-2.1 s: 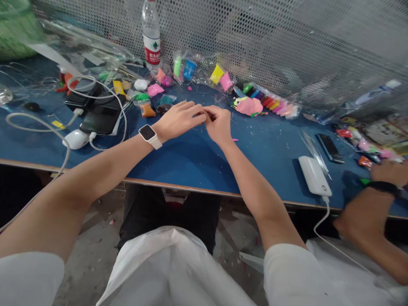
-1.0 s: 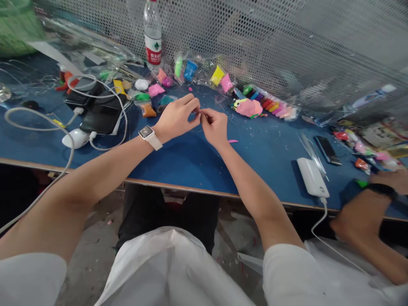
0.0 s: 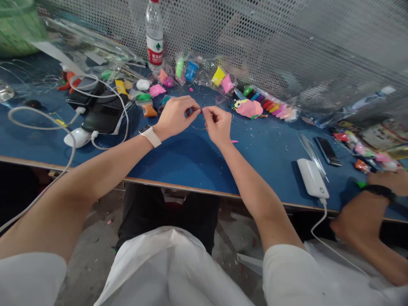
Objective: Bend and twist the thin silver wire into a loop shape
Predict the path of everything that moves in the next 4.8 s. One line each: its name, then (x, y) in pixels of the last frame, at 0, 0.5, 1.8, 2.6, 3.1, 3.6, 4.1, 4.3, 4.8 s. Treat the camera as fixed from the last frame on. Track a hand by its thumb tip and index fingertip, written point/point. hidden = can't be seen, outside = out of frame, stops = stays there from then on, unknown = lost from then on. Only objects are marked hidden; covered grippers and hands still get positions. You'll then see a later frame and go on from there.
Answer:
left hand: (196, 111)/(197, 114) (197, 111)/(196, 114) (205, 116)/(198, 121) (204, 113)/(199, 116) (199, 112)/(200, 113) (200, 117)/(198, 121) (206, 112)/(198, 124) (202, 117)/(200, 118) (201, 115)/(197, 117)

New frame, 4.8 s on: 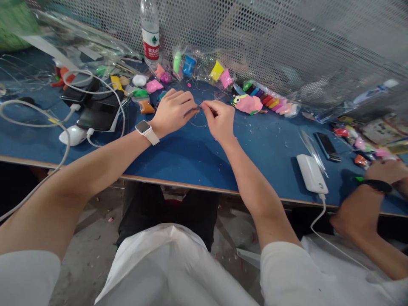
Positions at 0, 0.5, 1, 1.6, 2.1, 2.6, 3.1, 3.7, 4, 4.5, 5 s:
left hand: (199, 111)/(195, 113) (201, 105)/(194, 112) (188, 84)/(184, 91) (191, 109)/(195, 108) (198, 111)/(196, 118) (200, 114)/(192, 115) (193, 111)/(195, 116) (200, 105)/(196, 104) (197, 102)/(197, 104) (197, 104)/(200, 102) (200, 108)/(196, 105)

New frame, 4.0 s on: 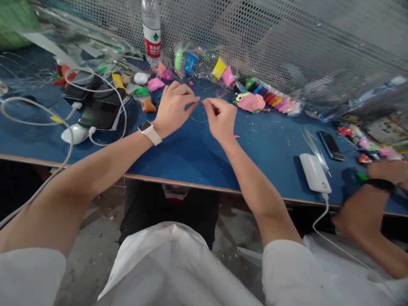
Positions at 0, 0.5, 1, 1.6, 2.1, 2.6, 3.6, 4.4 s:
left hand: (199, 100)/(199, 102) (199, 102)/(202, 100) (202, 106)/(198, 103) (199, 107)/(194, 110) (201, 102)/(195, 102) (200, 100)/(199, 102) (196, 107)/(198, 107) (199, 109)/(196, 112)

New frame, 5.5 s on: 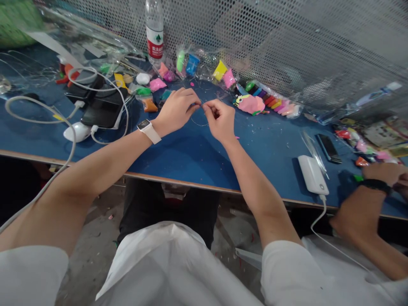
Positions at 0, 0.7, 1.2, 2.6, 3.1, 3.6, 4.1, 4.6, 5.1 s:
left hand: (197, 105)/(200, 109) (196, 114)/(198, 111) (203, 104)/(198, 112) (201, 101)/(203, 95) (201, 109)/(197, 107) (193, 112)/(193, 112) (197, 112)/(190, 116) (201, 101)/(194, 109) (201, 104)/(199, 107)

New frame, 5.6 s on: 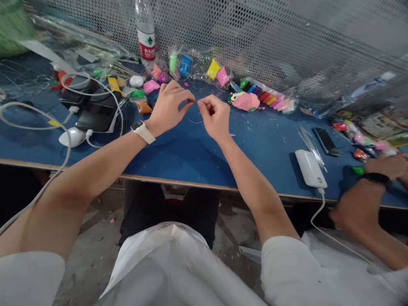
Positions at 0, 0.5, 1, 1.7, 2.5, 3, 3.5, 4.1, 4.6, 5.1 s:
left hand: (195, 103)/(193, 107) (195, 105)/(192, 105) (192, 108)/(194, 105) (189, 107)/(190, 105) (191, 112)/(188, 113) (195, 104)/(187, 111) (196, 103)/(193, 105) (191, 100)/(194, 100) (191, 103)/(194, 102) (198, 107)/(194, 115)

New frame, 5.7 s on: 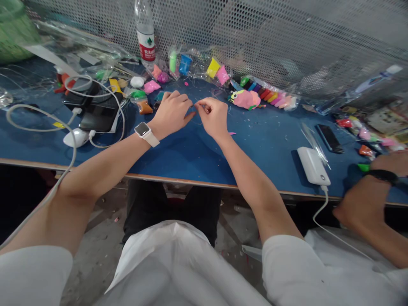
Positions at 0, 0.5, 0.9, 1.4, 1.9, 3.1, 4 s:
left hand: (192, 115)/(192, 113) (191, 106)/(189, 115) (190, 108)/(192, 102) (189, 107)/(195, 101) (195, 111)/(194, 109) (190, 106)/(194, 101) (194, 100)/(191, 106)
right hand: (192, 101)/(194, 110) (197, 105)/(195, 111) (195, 100)/(195, 110) (193, 99)/(194, 110) (193, 100)/(194, 110) (197, 99)/(196, 108) (197, 94)/(196, 106)

